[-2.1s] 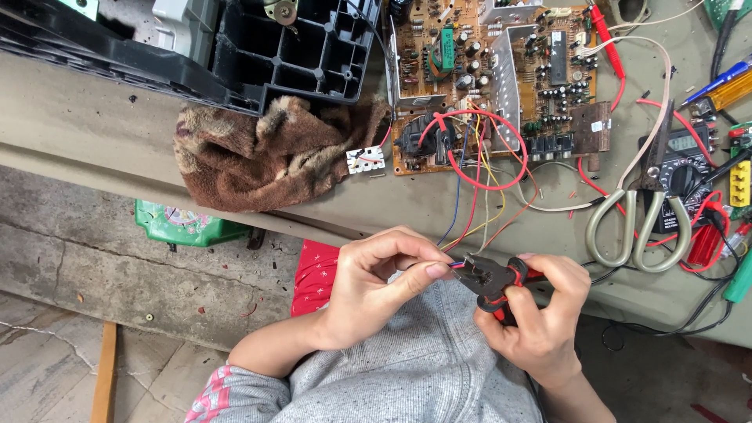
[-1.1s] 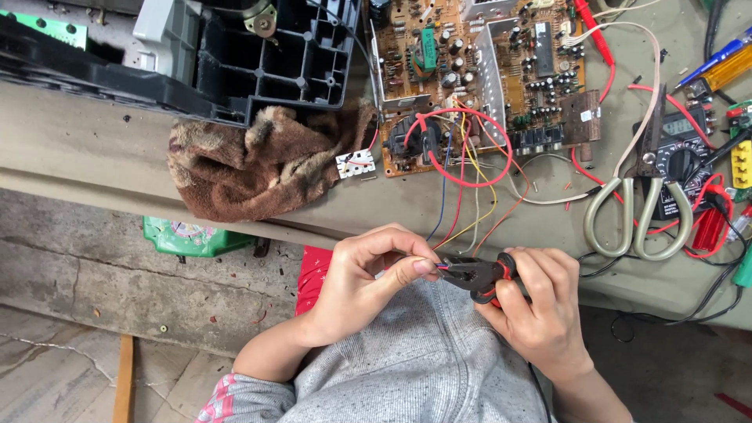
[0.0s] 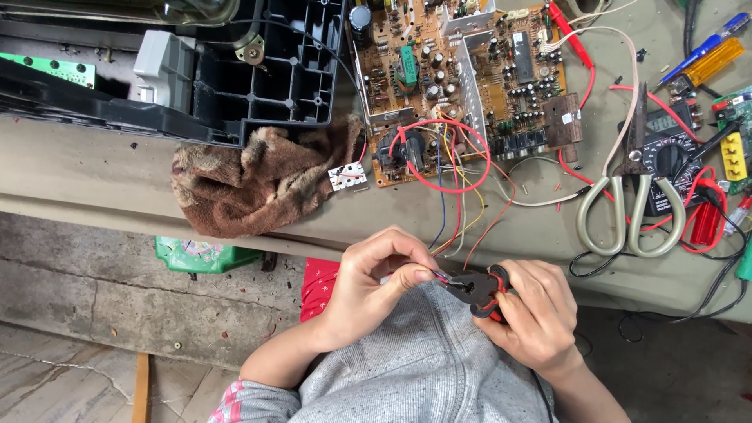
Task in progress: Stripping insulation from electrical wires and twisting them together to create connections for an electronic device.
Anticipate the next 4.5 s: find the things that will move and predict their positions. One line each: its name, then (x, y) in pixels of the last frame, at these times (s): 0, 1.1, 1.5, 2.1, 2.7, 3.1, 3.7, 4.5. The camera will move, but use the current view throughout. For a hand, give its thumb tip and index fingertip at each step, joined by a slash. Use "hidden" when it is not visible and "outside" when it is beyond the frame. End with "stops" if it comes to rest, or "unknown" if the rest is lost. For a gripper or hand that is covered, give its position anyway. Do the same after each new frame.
red and black pliers: (489, 291) (490, 290) (490, 295) (485, 307) (472, 317) stops
joined thin red and blue wires: (444, 248) (432, 248) (424, 254) (409, 246) (421, 254) (427, 258) stops
left hand: (431, 272)/(428, 268) (416, 277)/(422, 269) (418, 283)/(416, 282) (393, 262)/(399, 262) (389, 268)/(392, 284) (387, 271)/(390, 288) (389, 274)/(392, 293) (410, 298)/(399, 293)
right hand: (474, 312)/(503, 300) (489, 300)/(506, 296) (490, 290)/(508, 302) (486, 327)/(472, 324) (466, 338)/(462, 345) (466, 341)/(458, 343) (459, 341)/(454, 341) (461, 337)/(460, 341)

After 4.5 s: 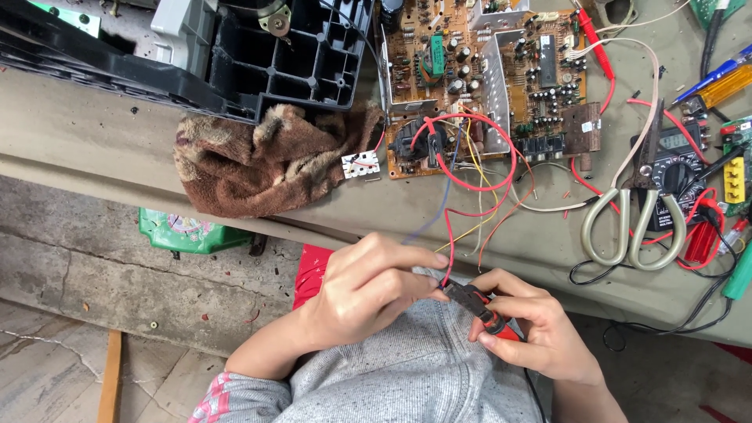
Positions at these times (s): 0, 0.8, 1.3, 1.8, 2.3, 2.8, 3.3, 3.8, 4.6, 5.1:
joined thin red and blue wires: (451, 258) (468, 262) (473, 265) (467, 250) (466, 249) (467, 249) (470, 250) (473, 252) (475, 256) (469, 257)
left hand: (441, 292)/(428, 287) (438, 290)/(416, 298) (440, 286)/(412, 299) (434, 280)/(412, 299) (433, 286)/(406, 305) (431, 283)/(402, 308) (437, 285)/(403, 307) (439, 291)/(425, 299) (447, 282)/(429, 295) (439, 281)/(407, 287)
right hand: (477, 336)/(473, 339) (481, 335)/(476, 341) (481, 339)/(473, 340) (479, 326)/(472, 317) (484, 331)/(474, 324) (483, 326)/(477, 321) (484, 330)/(475, 324) (486, 324)/(505, 333) (486, 337)/(496, 344) (484, 340)/(498, 346)

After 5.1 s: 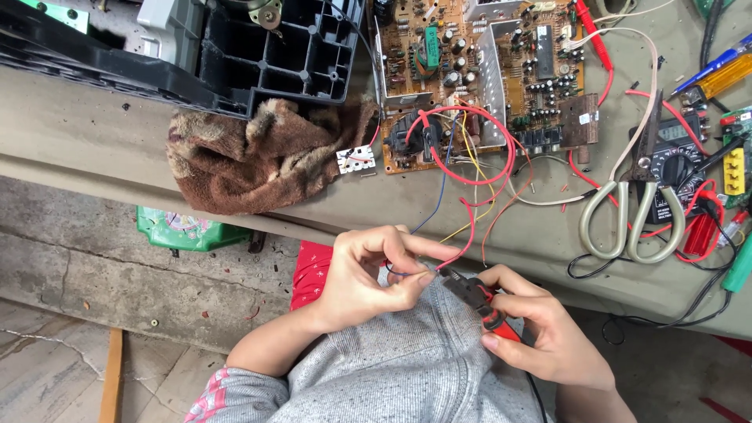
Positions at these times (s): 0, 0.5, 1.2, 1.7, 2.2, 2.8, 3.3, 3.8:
red and black pliers: (489, 310) (493, 316) (491, 315) (493, 315) (494, 314) (499, 318) (616, 202) (616, 168)
joined thin red and blue wires: (464, 250) (471, 256) (470, 257) (471, 257) (470, 251) (438, 234) (455, 232) (492, 233)
left hand: (434, 275)/(401, 281) (440, 283)/(414, 288) (443, 284)/(417, 290) (442, 285)/(417, 292) (443, 284)/(419, 289) (417, 261)/(396, 265) (425, 253)/(406, 253) (445, 261)/(422, 265)
right hand: (480, 335)/(494, 340) (485, 340)/(489, 342) (486, 338)/(489, 341) (490, 340)/(484, 342) (486, 333)/(485, 341) (490, 341)/(501, 343) (583, 202)/(607, 203) (613, 209)/(609, 212)

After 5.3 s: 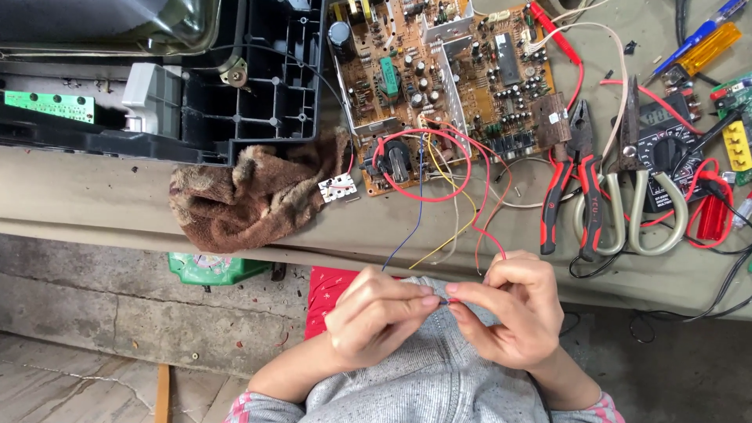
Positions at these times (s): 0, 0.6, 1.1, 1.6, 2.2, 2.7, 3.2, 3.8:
joined thin red and blue wires: (491, 240) (481, 239) (486, 238) (486, 237) (489, 239) (495, 241) (489, 257) (443, 265)
left hand: (432, 309)/(429, 301) (410, 321)/(429, 302) (443, 308)/(438, 305) (438, 305)/(432, 298) (443, 301)/(439, 300) (448, 306)/(443, 300) (440, 299)/(440, 299) (428, 320)/(426, 297)
right hand: (455, 302)/(454, 286) (455, 299)/(451, 289) (465, 298)/(457, 286) (458, 305)/(455, 288) (469, 296)/(463, 289) (472, 307)/(468, 289) (469, 291)/(455, 272) (537, 212)/(578, 202)

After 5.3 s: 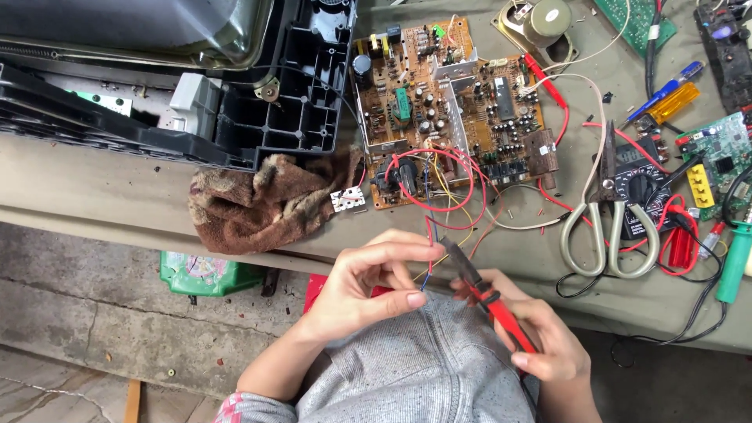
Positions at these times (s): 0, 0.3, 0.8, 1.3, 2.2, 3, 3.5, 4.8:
red and black pliers: (491, 300) (492, 313) (483, 319) stops
joined thin red and blue wires: (431, 237) (431, 242) (437, 243) (438, 245) (444, 249) (444, 251) (445, 254) (455, 263)
left hand: (423, 299)/(434, 256) (424, 300)/(436, 258) (431, 310)/(443, 260) (434, 315)/(448, 259) (425, 310)/(450, 256) (429, 305)/(452, 252) (437, 312)/(454, 253) (438, 348)/(457, 292)
right hand: (513, 360)/(510, 354) (514, 366)/(510, 363) (509, 367)/(498, 363) (512, 368)/(500, 363) (530, 363)/(512, 363) (522, 368)/(519, 362) (508, 364)/(507, 355) (486, 316)/(479, 305)

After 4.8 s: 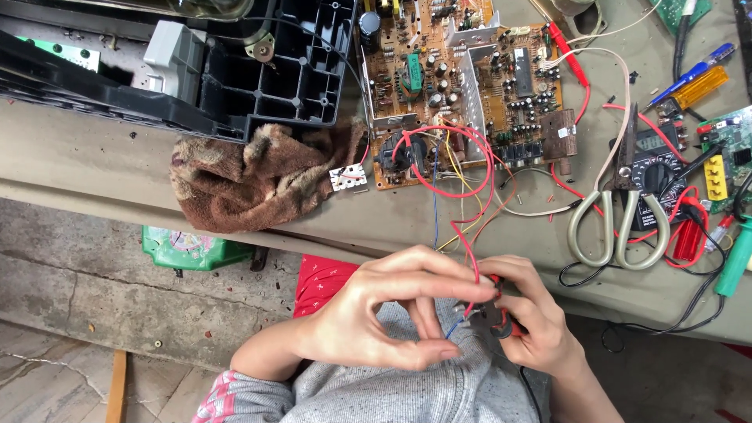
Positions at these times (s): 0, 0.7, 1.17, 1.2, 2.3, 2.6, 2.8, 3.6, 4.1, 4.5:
red and black pliers: (496, 315) (491, 311) (497, 309) (496, 309) (497, 311) (498, 312) (499, 312) (477, 307) (502, 253) (499, 276)
joined thin red and blue wires: (471, 258) (468, 268) (473, 273) (473, 273) (467, 274) (468, 276) (470, 276) (454, 260) (440, 256) (439, 258)
left hand: (455, 356)/(481, 296) (448, 352)/(474, 314) (453, 361)/(478, 343) (453, 361)/(477, 343) (438, 336)/(473, 330) (445, 339)/(479, 336) (444, 340)/(480, 336) (439, 323)/(460, 279) (424, 314)/(444, 247) (418, 300)/(442, 242)
right hand: (498, 313)/(491, 301) (488, 312)/(497, 296) (490, 332)/(519, 297) (488, 331)/(521, 292) (483, 312)/(499, 278) (487, 297)/(499, 278) (494, 293)/(499, 279) (478, 297)/(462, 268) (489, 270)/(503, 262) (496, 296)/(484, 301)

